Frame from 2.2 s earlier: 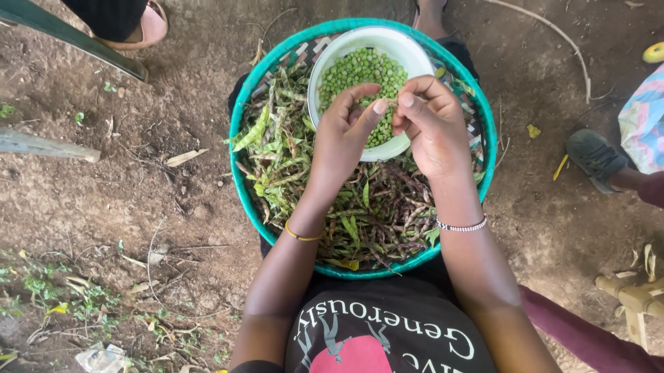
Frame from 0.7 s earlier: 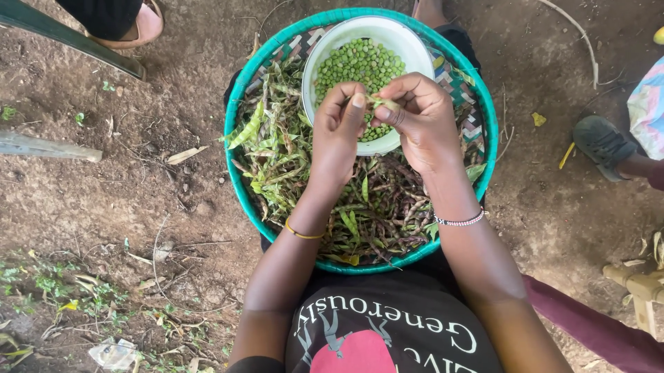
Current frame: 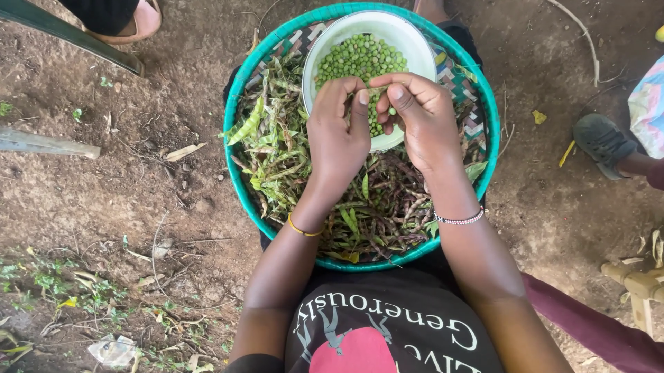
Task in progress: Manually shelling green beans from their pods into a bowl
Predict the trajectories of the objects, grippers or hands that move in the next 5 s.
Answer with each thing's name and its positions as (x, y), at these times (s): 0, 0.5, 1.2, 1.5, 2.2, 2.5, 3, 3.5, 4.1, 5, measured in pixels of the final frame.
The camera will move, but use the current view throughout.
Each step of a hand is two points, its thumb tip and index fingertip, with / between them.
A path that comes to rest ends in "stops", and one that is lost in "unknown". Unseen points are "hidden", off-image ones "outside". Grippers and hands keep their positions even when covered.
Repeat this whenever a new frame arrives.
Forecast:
left hand: (357, 90)/(367, 91) (353, 89)/(356, 90) (351, 85)/(355, 88) (354, 85)/(357, 83) (286, 179)/(296, 158) (316, 195)/(317, 203) (303, 191)/(314, 192) (319, 187)/(310, 176) (298, 189)/(303, 190) (386, 181)/(382, 179)
right hand: (391, 85)/(374, 82) (373, 108)/(370, 83) (374, 100)/(368, 88) (372, 103)/(374, 89) (380, 190)/(369, 185) (401, 205)/(388, 202) (389, 200)/(384, 198) (384, 193)/(371, 194) (417, 167)/(408, 171) (435, 157)/(422, 156)

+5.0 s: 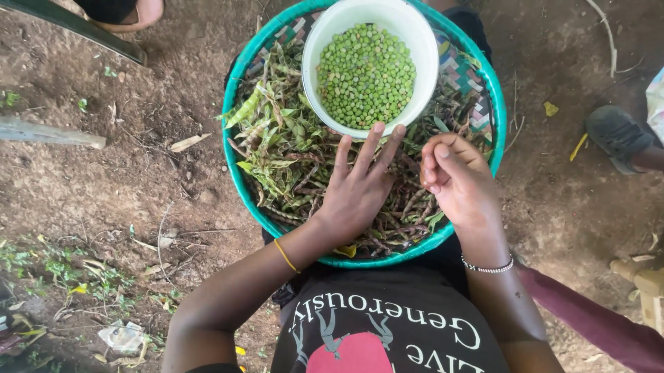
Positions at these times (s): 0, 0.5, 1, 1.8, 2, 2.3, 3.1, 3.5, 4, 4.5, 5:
purple-brown bean pod: hidden hidden hidden hidden hidden hidden (381, 61) (380, 79) (378, 75) (374, 69) (388, 88)
left hand: (389, 173)/(384, 171) (390, 166)/(386, 173) (410, 187)/(389, 178) (382, 189)/(380, 192) (381, 189)/(378, 190) (388, 181)/(392, 177) (369, 62)/(369, 59) (367, 73)/(378, 95) (362, 72)/(379, 96) (357, 69)/(372, 83) (375, 82)/(384, 106)
right hand: (439, 148)/(427, 148) (438, 150)/(424, 150) (420, 155)/(406, 174) (413, 194)/(403, 197) (418, 209)/(414, 200) (408, 197)/(405, 196) (387, 53)/(389, 40) (386, 67)/(392, 58) (384, 71)/(388, 45) (383, 70)/(379, 70) (393, 84)/(388, 83)

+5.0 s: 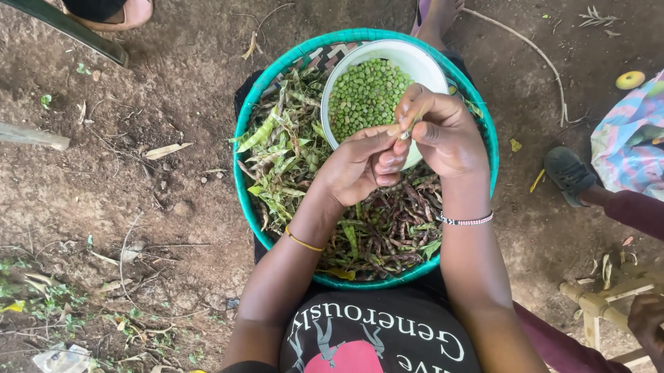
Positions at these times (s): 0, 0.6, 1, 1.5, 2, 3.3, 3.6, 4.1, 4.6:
purple-brown bean pod: (408, 131) (392, 116) (383, 117) (394, 110) (389, 105) (380, 111) (383, 112) (373, 99) (354, 90)
left hand: (397, 124)/(404, 147) (377, 108)/(395, 128) (371, 105)/(383, 138) (389, 113)/(396, 118) (382, 107)/(388, 98) (367, 109)/(365, 110) (369, 109)/(369, 112) (351, 103)/(365, 98) (331, 102)/(344, 86)
right hand: (413, 128)/(405, 124) (400, 114)/(395, 112) (387, 120)/(385, 110) (406, 95)/(394, 101) (402, 102)/(394, 92) (369, 124)/(375, 102) (375, 120)/(379, 108) (384, 114)/(378, 103) (392, 106)/(383, 103)

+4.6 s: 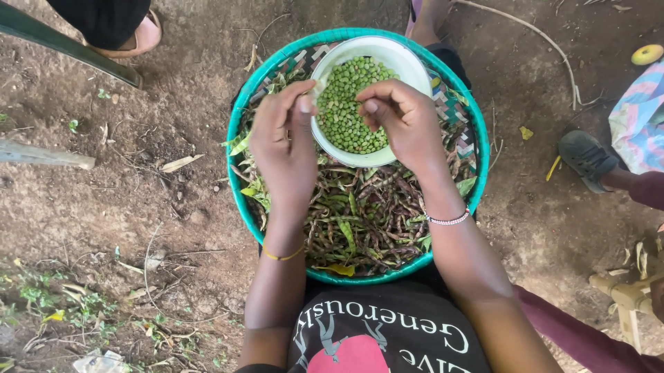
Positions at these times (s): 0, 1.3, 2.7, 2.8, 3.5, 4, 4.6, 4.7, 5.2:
left hand: (300, 101)/(310, 84) (332, 112)/(339, 105) (309, 118)/(314, 111) (310, 117)/(313, 110) (306, 119)/(311, 112) (302, 120)/(308, 111) (279, 129)/(284, 119) (251, 139)/(258, 126) (337, 129)/(345, 118)
right hand: (366, 101)/(357, 98) (361, 97)/(361, 98) (342, 116)/(348, 118) (340, 109)/(349, 112) (345, 117)/(347, 121) (341, 106)/(336, 103) (340, 100)/(325, 93) (296, 129)/(274, 122) (387, 179)/(384, 178)

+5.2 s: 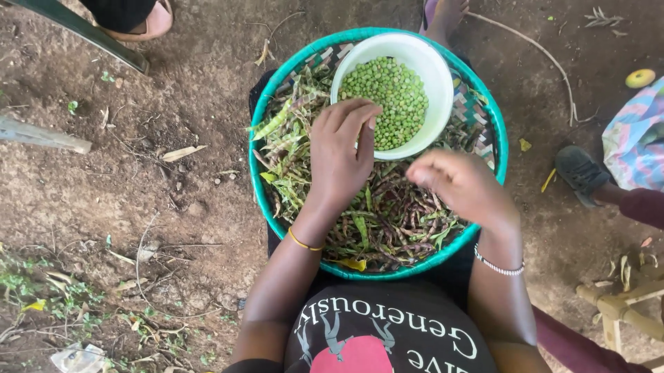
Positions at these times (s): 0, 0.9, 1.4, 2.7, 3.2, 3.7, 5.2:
mottled green bean pod: hidden hidden (433, 165) (405, 94) (397, 103) (410, 108) (414, 96)
left hand: (370, 120)/(380, 109) (403, 157)/(414, 147) (414, 160)/(419, 141) (387, 101)/(405, 115) (382, 103)/(398, 122) (404, 110)/(401, 107) (382, 93)/(390, 114)
right hand: (413, 173)/(408, 172) (424, 185)/(428, 166) (443, 166)/(438, 160) (413, 89)/(390, 93) (406, 97)/(396, 94) (422, 97)/(412, 97) (400, 103)/(395, 96)

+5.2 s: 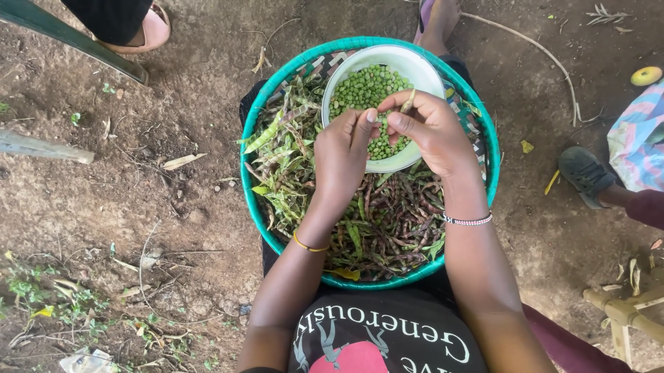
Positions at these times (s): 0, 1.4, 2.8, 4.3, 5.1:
mottled green bean pod: (400, 109) (402, 106) (398, 111) (381, 109) (374, 120)
left hand: (367, 108)/(377, 127) (378, 115)/(381, 105) (359, 111)/(366, 99) (358, 112)/(366, 115) (363, 112)/(368, 116)
right hand: (387, 116)/(383, 108) (392, 110)/(393, 96) (391, 112)/(389, 105) (380, 114)/(373, 103) (380, 108)/(373, 107)

